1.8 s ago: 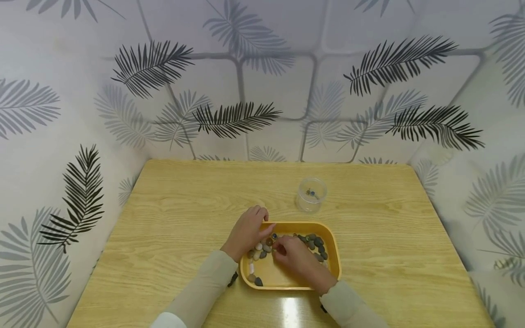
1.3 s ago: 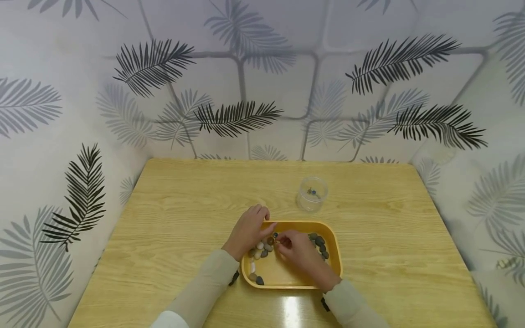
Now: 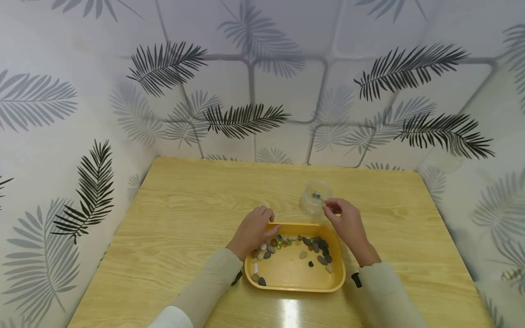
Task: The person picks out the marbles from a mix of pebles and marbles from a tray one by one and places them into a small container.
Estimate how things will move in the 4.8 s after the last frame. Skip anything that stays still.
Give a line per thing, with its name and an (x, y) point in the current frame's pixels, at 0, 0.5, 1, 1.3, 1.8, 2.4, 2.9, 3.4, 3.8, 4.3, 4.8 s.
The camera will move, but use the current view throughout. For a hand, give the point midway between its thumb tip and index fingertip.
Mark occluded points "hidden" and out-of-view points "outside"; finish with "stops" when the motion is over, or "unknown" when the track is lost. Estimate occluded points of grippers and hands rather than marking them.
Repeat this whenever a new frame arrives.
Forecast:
yellowish glass marble: (323, 204) (323, 198) (324, 199) (324, 199) (324, 199) hidden hidden (313, 213) stops
right hand: (320, 203) (319, 195) (321, 196) (321, 197) (321, 197) (323, 197) (320, 204) (312, 214) (301, 224) (293, 233) (290, 236)

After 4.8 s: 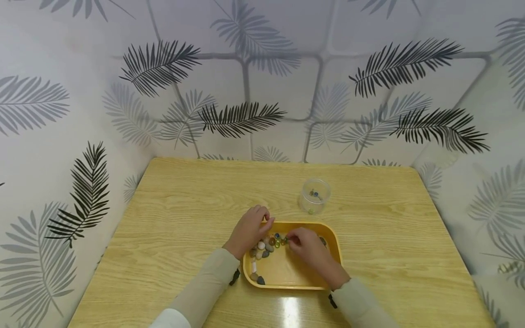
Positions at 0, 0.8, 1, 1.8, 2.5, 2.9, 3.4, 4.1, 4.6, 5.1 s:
green glass marble: (287, 241) (287, 242) (287, 242) (286, 243) (287, 237) (299, 222) (319, 200) (319, 198) stops
right hand: (287, 234) (286, 236) (286, 237) (285, 240) (288, 231) (298, 218) (316, 199) (316, 195) stops

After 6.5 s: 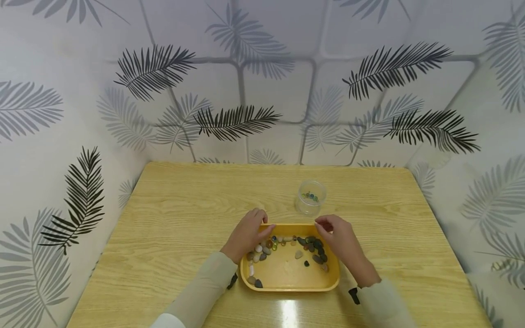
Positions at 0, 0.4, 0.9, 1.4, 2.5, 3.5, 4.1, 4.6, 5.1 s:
clear glass marble: hidden hidden hidden (305, 246) (304, 246) (308, 235) (322, 211) (323, 197) (323, 191)
right hand: (312, 219) (308, 230) (302, 240) (302, 242) (301, 245) (304, 230) (318, 208) (318, 195) (319, 189)

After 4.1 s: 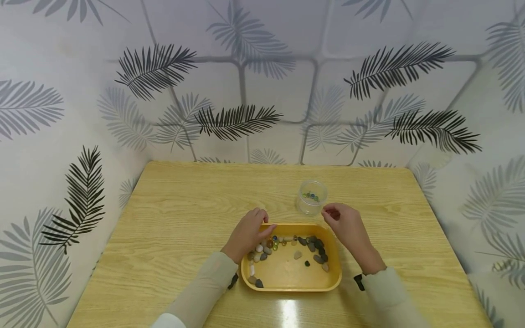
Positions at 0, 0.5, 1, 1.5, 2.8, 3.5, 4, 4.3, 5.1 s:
clear glass marble: (323, 211) (324, 197) (324, 191) (324, 190) hidden hidden hidden hidden hidden
right hand: (319, 208) (319, 195) (320, 189) (319, 188) (320, 191) (321, 202) (317, 215) (315, 223) (307, 235)

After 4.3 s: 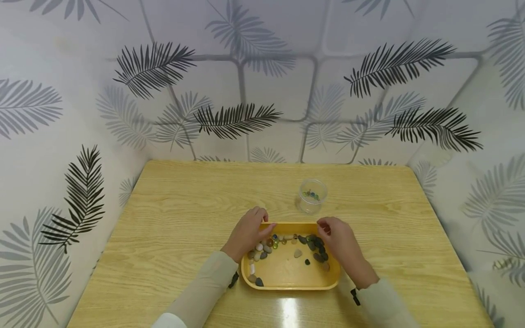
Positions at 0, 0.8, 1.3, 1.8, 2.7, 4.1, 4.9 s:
yellow-green glass marble: (308, 239) (308, 239) (308, 239) (309, 239) (308, 239) (318, 202) (310, 188)
right hand: (315, 222) (307, 234) (305, 235) (306, 235) (305, 235) (314, 200) (307, 187)

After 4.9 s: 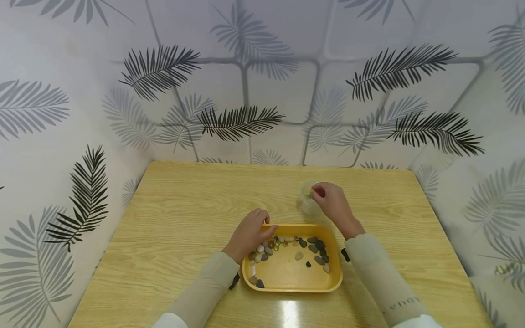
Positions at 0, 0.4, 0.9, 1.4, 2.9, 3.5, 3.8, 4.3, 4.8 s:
right hand: (309, 189) (307, 188) (307, 187) (311, 187) (301, 221) (294, 232) (289, 234) (286, 237) (285, 239)

